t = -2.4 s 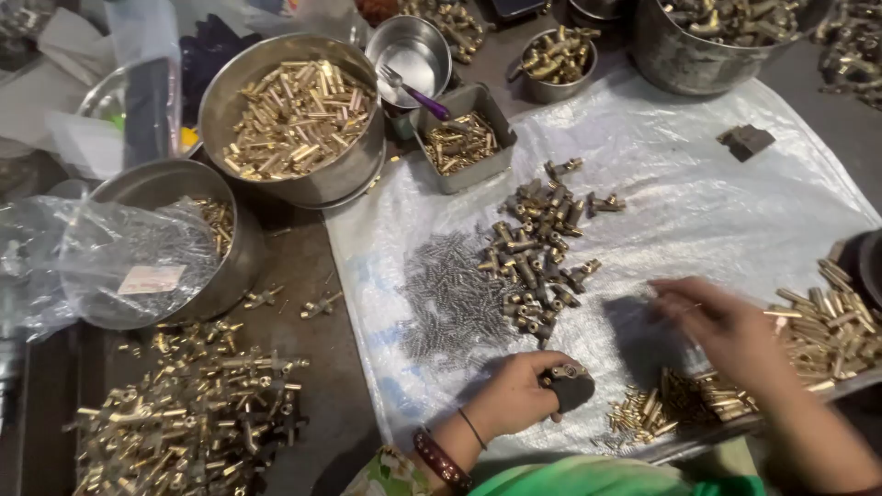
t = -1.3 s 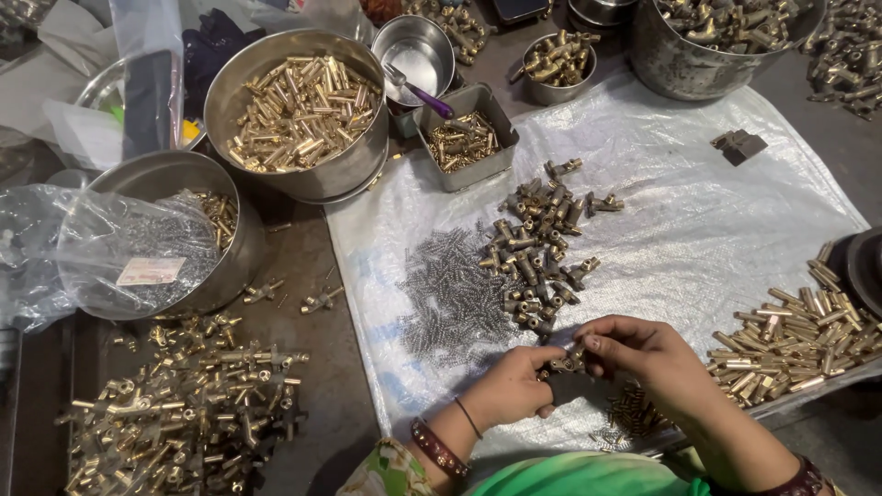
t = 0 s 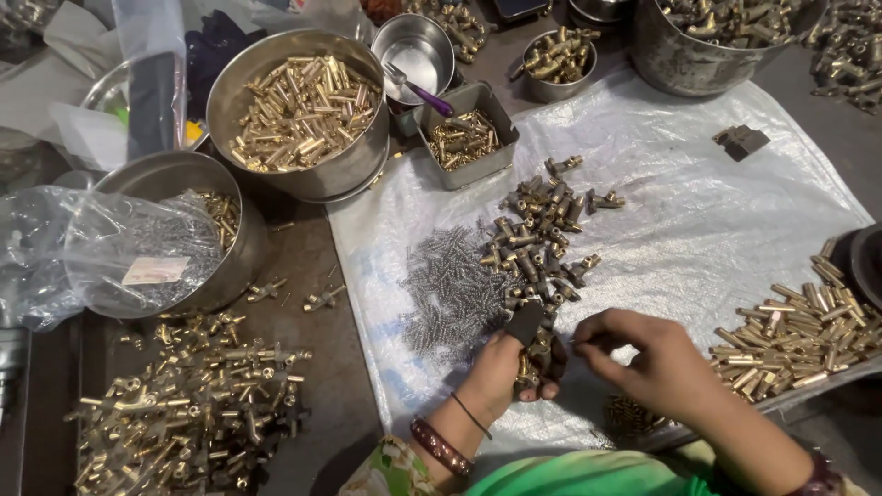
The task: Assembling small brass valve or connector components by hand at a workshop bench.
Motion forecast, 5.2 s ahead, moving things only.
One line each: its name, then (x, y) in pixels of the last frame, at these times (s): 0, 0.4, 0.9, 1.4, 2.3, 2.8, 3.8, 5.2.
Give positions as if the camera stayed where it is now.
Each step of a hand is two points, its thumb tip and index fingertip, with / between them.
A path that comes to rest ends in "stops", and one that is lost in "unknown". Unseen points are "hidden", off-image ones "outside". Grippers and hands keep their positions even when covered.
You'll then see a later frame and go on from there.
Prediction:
brass valve body: (535, 358) (535, 357) (533, 383) (533, 383) (545, 393) (547, 389) hidden hidden
brass valve body: (583, 266) (583, 266) (583, 276) (551, 329) (553, 348) (553, 344) (560, 364) (567, 360)
left hand: (529, 312)/(555, 352) (530, 327)/(550, 338) (559, 347)/(571, 366) (563, 346)/(574, 314) (578, 360)/(586, 342) (572, 354)/(584, 344) (563, 385)/(580, 365) (570, 389)/(583, 370)
right hand: (584, 355)/(580, 336) (565, 357)/(565, 343) (588, 299)/(583, 280) (611, 318)/(604, 283) (612, 427)/(605, 407) (625, 430)/(614, 412) (592, 374)/(582, 359) (592, 360)/(582, 333)

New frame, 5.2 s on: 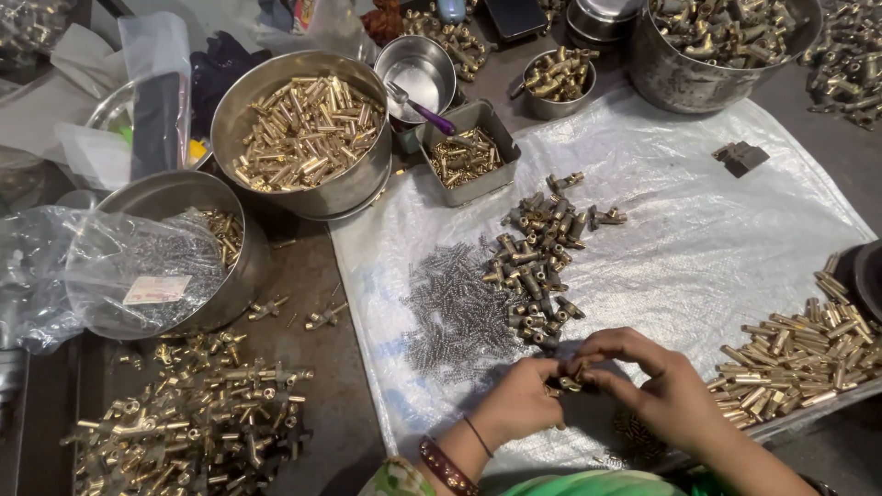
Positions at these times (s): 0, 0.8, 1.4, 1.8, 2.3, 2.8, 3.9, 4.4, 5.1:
brass valve body: (569, 378) (551, 389) (545, 381) (550, 388) hidden hidden hidden hidden hidden
brass valve body: hidden hidden hidden hidden hidden hidden hidden (551, 355) (575, 388)
pile of dark brass valve bodies: (542, 259) (542, 259) (542, 259) (542, 259) (542, 259) (548, 261) (564, 284) stops
left hand: (573, 408)/(586, 387) (561, 356)/(576, 380) (538, 350)/(559, 362) (544, 352)/(562, 367) (216, 405)/(167, 374) (508, 331)/(494, 283) (529, 398)/(537, 347) (539, 400)/(552, 375) (572, 418)/(594, 393)
right hand: (595, 379)/(584, 351) (645, 418)/(627, 391) (572, 378)/(571, 366) (575, 385)/(575, 370) (685, 330)/(680, 325) (504, 244)/(497, 212) (607, 234)/(580, 231) (684, 360)/(679, 335) (613, 385)/(600, 363)

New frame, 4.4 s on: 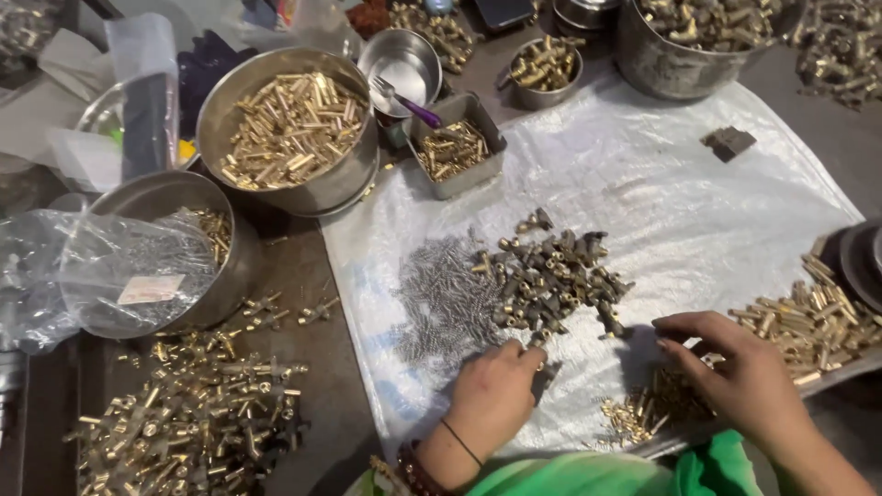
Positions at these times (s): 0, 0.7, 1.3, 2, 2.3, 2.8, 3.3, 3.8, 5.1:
brass valve body: (537, 347) (563, 379) (553, 370) (565, 367) (566, 373) (553, 384) (537, 370) (536, 375) hidden
left hand: (526, 392)/(539, 367) (560, 408)/(582, 384) (562, 398)/(586, 376) (555, 401)/(570, 371) (553, 403)/(573, 381) (564, 367)/(574, 385) (538, 333)/(555, 369) (530, 339)/(546, 363) (531, 444)/(533, 422)
right hand: (667, 350)/(663, 325) (597, 375)/(584, 355) (669, 325)/(662, 304) (590, 365)/(573, 355) (587, 356)/(575, 359) (604, 375)/(599, 361) (591, 372)/(587, 357) (554, 371)/(557, 359) (529, 396)/(506, 370)

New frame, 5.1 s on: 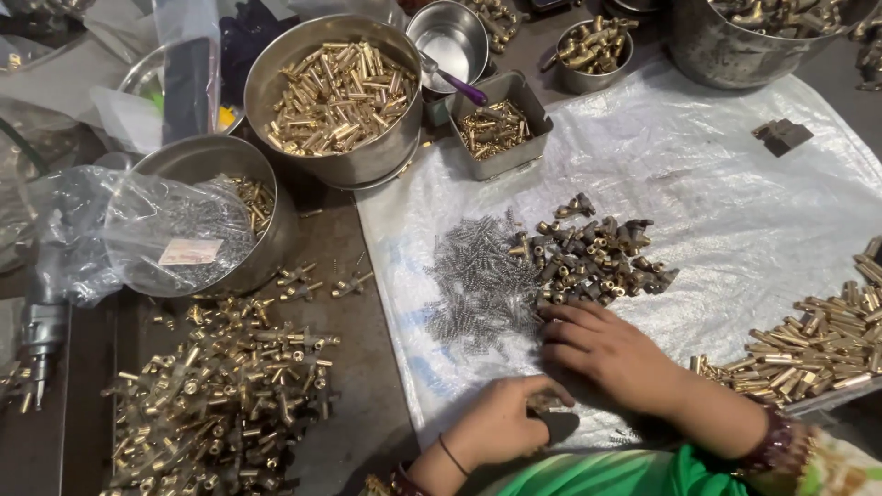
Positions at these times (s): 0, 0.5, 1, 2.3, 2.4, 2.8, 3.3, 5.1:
brass valve body: (546, 401) (531, 378) (526, 375) (554, 347) (557, 331) (583, 370) (600, 372) (568, 376)
pile of dark brass valve bodies: (593, 258) (589, 250) (590, 233) stops
small brass spindle: hidden hidden hidden hidden hidden (704, 319) (615, 362) hidden
left hand: (566, 429)/(568, 407) (545, 402)/(556, 392) (537, 395)/(552, 382) (562, 372)/(580, 349) (567, 357)/(587, 336) (596, 387)/(607, 371) (592, 398)/(609, 382) (585, 341)/(602, 373)
right hand: (566, 381)/(543, 353) (567, 293)/(550, 259) (654, 400)/(624, 371) (699, 351)/(712, 342) (688, 369)/(707, 358) (698, 337)/(698, 320) (629, 357)/(622, 353) unknown

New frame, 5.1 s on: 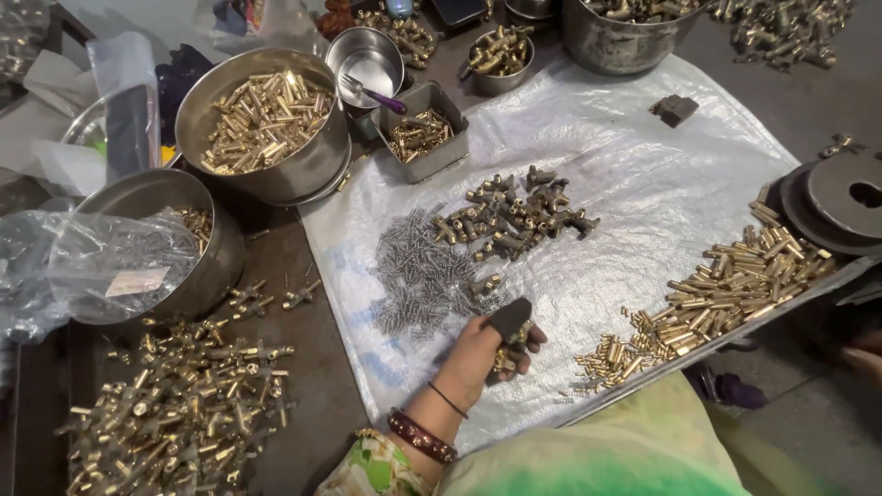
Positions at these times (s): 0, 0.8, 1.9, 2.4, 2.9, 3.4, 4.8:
brass valve body: (510, 347) (507, 357) (509, 374) (489, 388) hidden hidden hidden
brass valve body: (485, 287) (485, 287) (485, 287) (494, 308) (491, 344) (501, 353) (493, 350)
left hand: (521, 312)/(541, 340) (506, 315)/(530, 346) (501, 331)/(521, 354) (496, 350)/(503, 327) (500, 355)/(514, 336) (511, 370)/(520, 349) (506, 359)/(515, 344)

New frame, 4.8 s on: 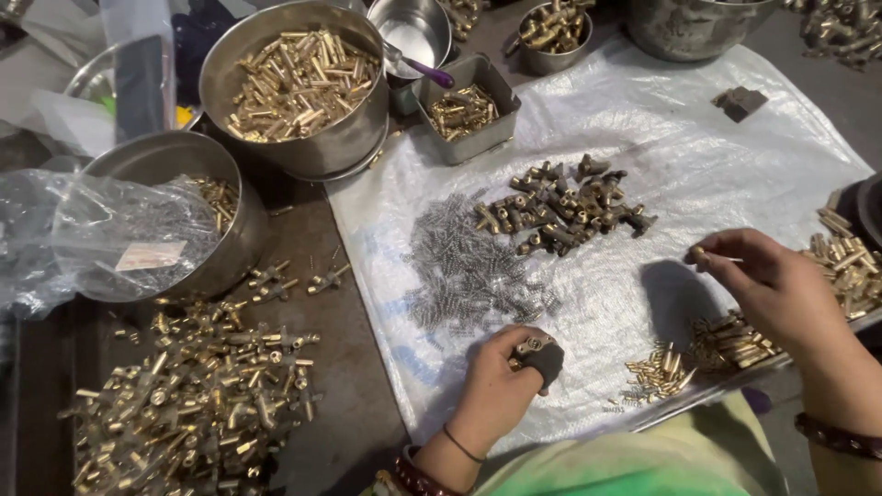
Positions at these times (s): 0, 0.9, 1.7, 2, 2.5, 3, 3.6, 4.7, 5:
brass valve body: hidden (544, 406) (516, 391) (515, 396) (524, 398) (517, 395) hidden hidden hidden
brass valve body: (531, 347) (559, 364) (524, 355) (524, 362) (535, 372) (531, 370) hidden hidden hidden
pile of dark brass valve bodies: (562, 205) (562, 205) (562, 205) (562, 205) (562, 205) (562, 205) (562, 205) (585, 247) (587, 248)
left hand: (546, 358)/(556, 343) (571, 382)/(572, 375) (522, 317)/(549, 349) (514, 315)/(539, 354) (531, 329)/(541, 352) (522, 321)/(545, 351) (391, 342)/(400, 321) (482, 333)/(504, 295) (601, 384)/(623, 368)
right hand: (699, 268)/(694, 256) (582, 366)/(569, 351) (611, 323)/(599, 301) (561, 364)/(547, 341) (564, 378)/(554, 351) (558, 366)/(545, 344) (593, 338)/(591, 319) (709, 246)/(690, 229) (678, 288)/(655, 252)

